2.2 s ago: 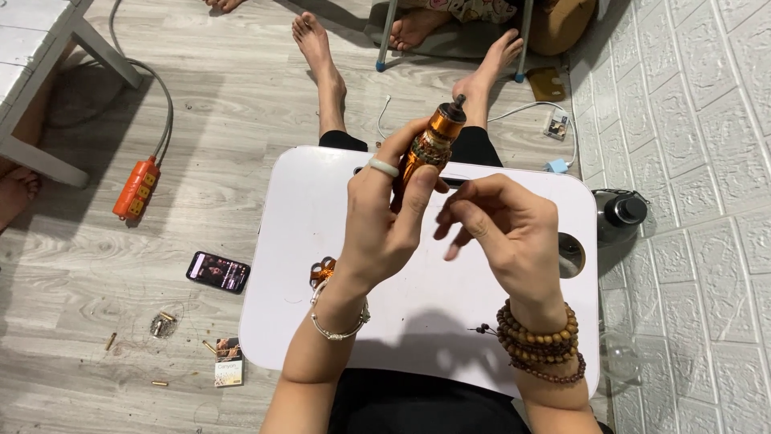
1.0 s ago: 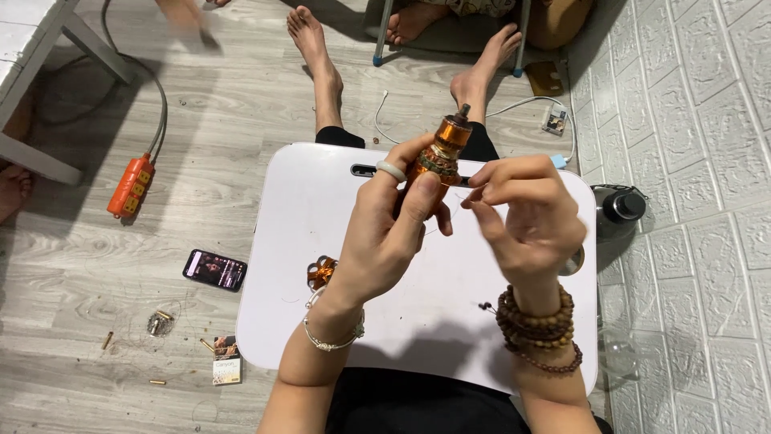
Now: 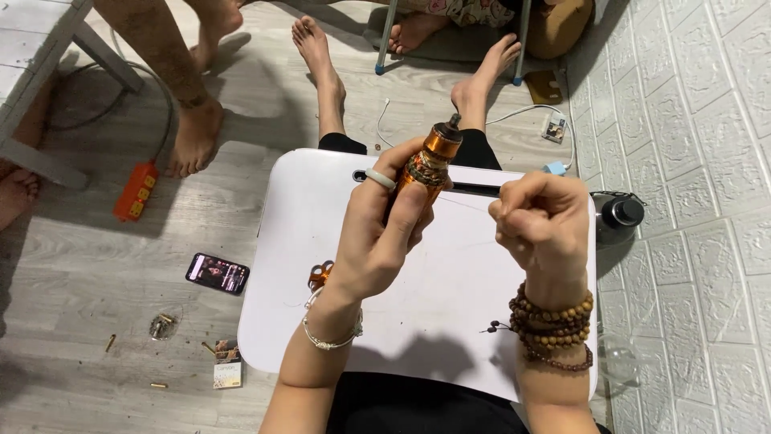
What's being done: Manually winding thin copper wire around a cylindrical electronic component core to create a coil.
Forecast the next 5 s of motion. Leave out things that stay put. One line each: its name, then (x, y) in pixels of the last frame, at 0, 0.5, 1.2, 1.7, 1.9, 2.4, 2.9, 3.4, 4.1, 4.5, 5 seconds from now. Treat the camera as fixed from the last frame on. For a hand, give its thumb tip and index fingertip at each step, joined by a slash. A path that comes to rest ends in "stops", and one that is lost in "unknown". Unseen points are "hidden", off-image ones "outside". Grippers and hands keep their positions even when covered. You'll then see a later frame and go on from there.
copper-wound cylindrical core: (426, 171) (439, 190) (458, 189) (469, 181) (471, 184) (460, 184) (471, 180) (471, 181) (474, 177) (480, 178) (469, 188)
thin copper wire: (472, 206) (480, 206) (492, 203) (501, 195) (496, 195) (488, 187) (501, 184) hidden hidden hidden (477, 210)
left hand: (417, 183)/(434, 138) (434, 214)/(455, 158) (438, 201)/(465, 151) (468, 203)/(476, 148) (457, 196)/(477, 153) (446, 198)/(468, 160) (473, 203)/(475, 146) (464, 201)/(481, 153) (478, 197)/(468, 146) (481, 199)/(476, 148) (462, 213)/(480, 159)
right hand: (506, 216)/(508, 214) (497, 199)/(505, 197) (510, 199)/(522, 192) (510, 192)/(523, 190) (505, 194)/(518, 190) (504, 184)/(512, 181) (514, 182)/(521, 184) (488, 199)/(498, 167) (476, 215)/(484, 182) (494, 207)/(496, 202) (483, 216)/(493, 214)

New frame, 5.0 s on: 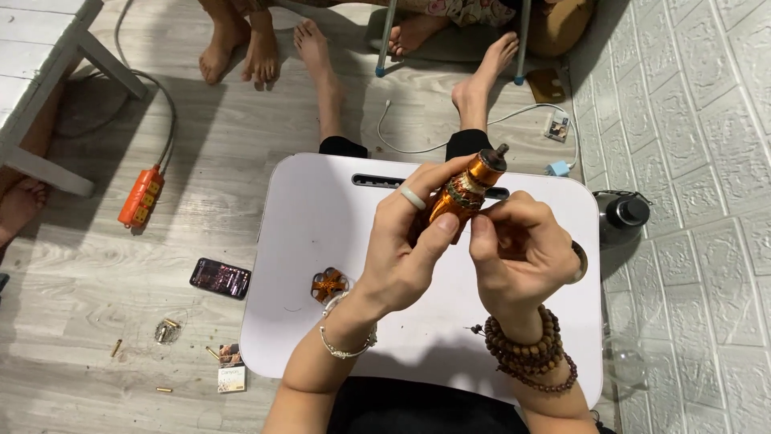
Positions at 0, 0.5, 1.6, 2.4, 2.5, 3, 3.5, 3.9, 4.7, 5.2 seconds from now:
copper-wound cylindrical core: (463, 194) (468, 193) (467, 191) (471, 193) (472, 194) (469, 202) (472, 202) (470, 210) (467, 206) (470, 202)
thin copper wire: (473, 215) (477, 217) (478, 214) (468, 241) (474, 227) (477, 227) (463, 254) (477, 232) (476, 233) (462, 259)
left hand: (456, 219)/(473, 164) (459, 209)/(468, 156) (472, 222)/(473, 170) (451, 204)/(458, 171) (448, 203)/(462, 172) (472, 237)/(461, 181) (459, 224)/(472, 174) (468, 245)/(480, 188) (466, 242)/(477, 183) (445, 210)/(473, 175)
right hand: (480, 220)/(489, 218) (482, 218)/(493, 219) (485, 216)/(496, 212) (488, 221)/(497, 218) (485, 223)/(498, 221) (485, 228)/(495, 225) (492, 225)/(502, 223) (489, 233)/(502, 228) (489, 234)/(499, 230) (490, 227)/(503, 223)

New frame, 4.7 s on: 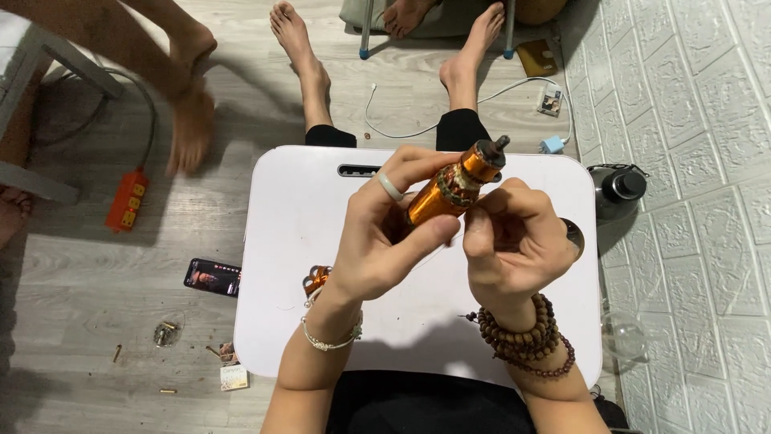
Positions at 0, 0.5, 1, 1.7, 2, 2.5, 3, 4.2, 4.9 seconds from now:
thin copper wire: (465, 215) (452, 243) (454, 241) (467, 206) (469, 206) (448, 240) (447, 243) (453, 243) (443, 242)
left hand: (454, 226)/(461, 162) (429, 193)/(457, 154) (455, 206)/(452, 133) (454, 210)/(452, 139) (438, 193)/(450, 143) (439, 217)/(453, 158) (439, 218)/(454, 161) (448, 205)/(457, 144) (426, 204)/(453, 148)
right hand: (479, 215)/(489, 210) (480, 208)/(492, 203) (480, 200)/(491, 194) (479, 204)/(489, 193) (481, 205)/(491, 188) (471, 209)/(482, 200) (471, 216)/(484, 204) (478, 213)/(487, 203) (468, 210)/(480, 197)

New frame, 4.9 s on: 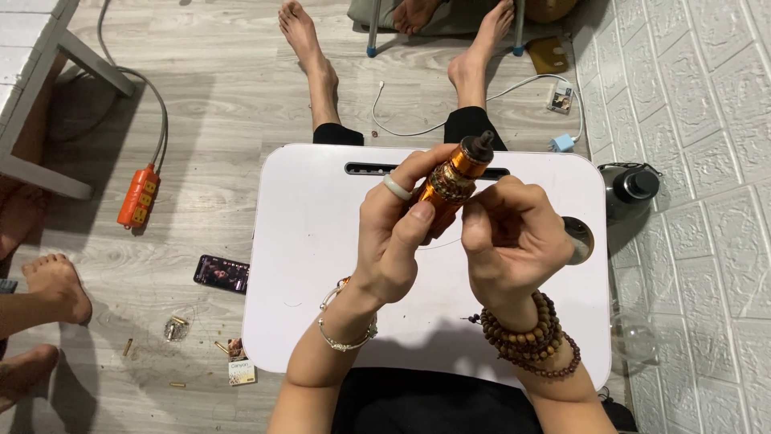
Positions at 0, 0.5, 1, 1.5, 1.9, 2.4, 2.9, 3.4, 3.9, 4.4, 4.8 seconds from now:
copper-wound cylindrical core: (447, 187) (444, 191) (449, 192) (454, 179) (443, 187) (445, 188) (442, 190) (443, 192) (453, 172) (446, 185) (448, 185)
left hand: (430, 206)/(457, 149) (445, 220)/(457, 158) (449, 218)/(469, 163) (436, 201)/(462, 139) (439, 212)/(453, 153) (445, 220)/(457, 155) (444, 211)/(466, 155) (444, 216)/(469, 159) (438, 184)/(461, 126) (439, 210)/(459, 149) (442, 219)/(462, 152)
right hand: (474, 211)/(486, 198) (469, 218)/(484, 206) (478, 215)/(490, 212) (474, 205)/(488, 207) (465, 214)/(476, 212) (466, 214)/(479, 213) (465, 207)/(469, 214) (470, 208)/(474, 214) (475, 197)/(488, 198) (471, 210)/(485, 205) (472, 212)/(486, 210)

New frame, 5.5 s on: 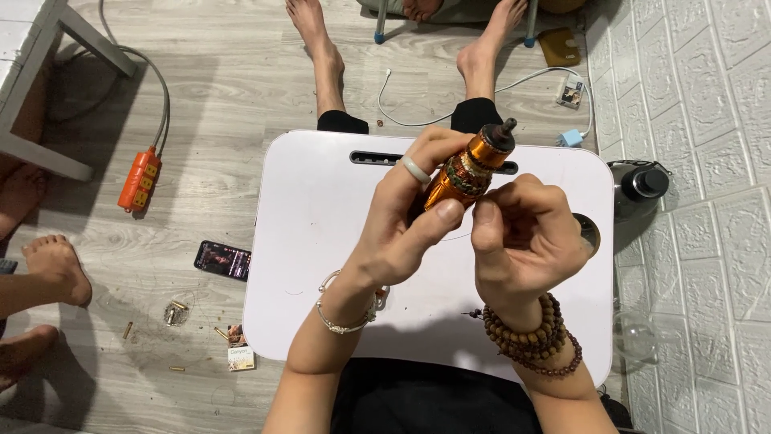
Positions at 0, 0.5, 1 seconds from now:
left hand: (459, 207)/(481, 146) (455, 182)/(486, 118) (447, 196)/(466, 139)

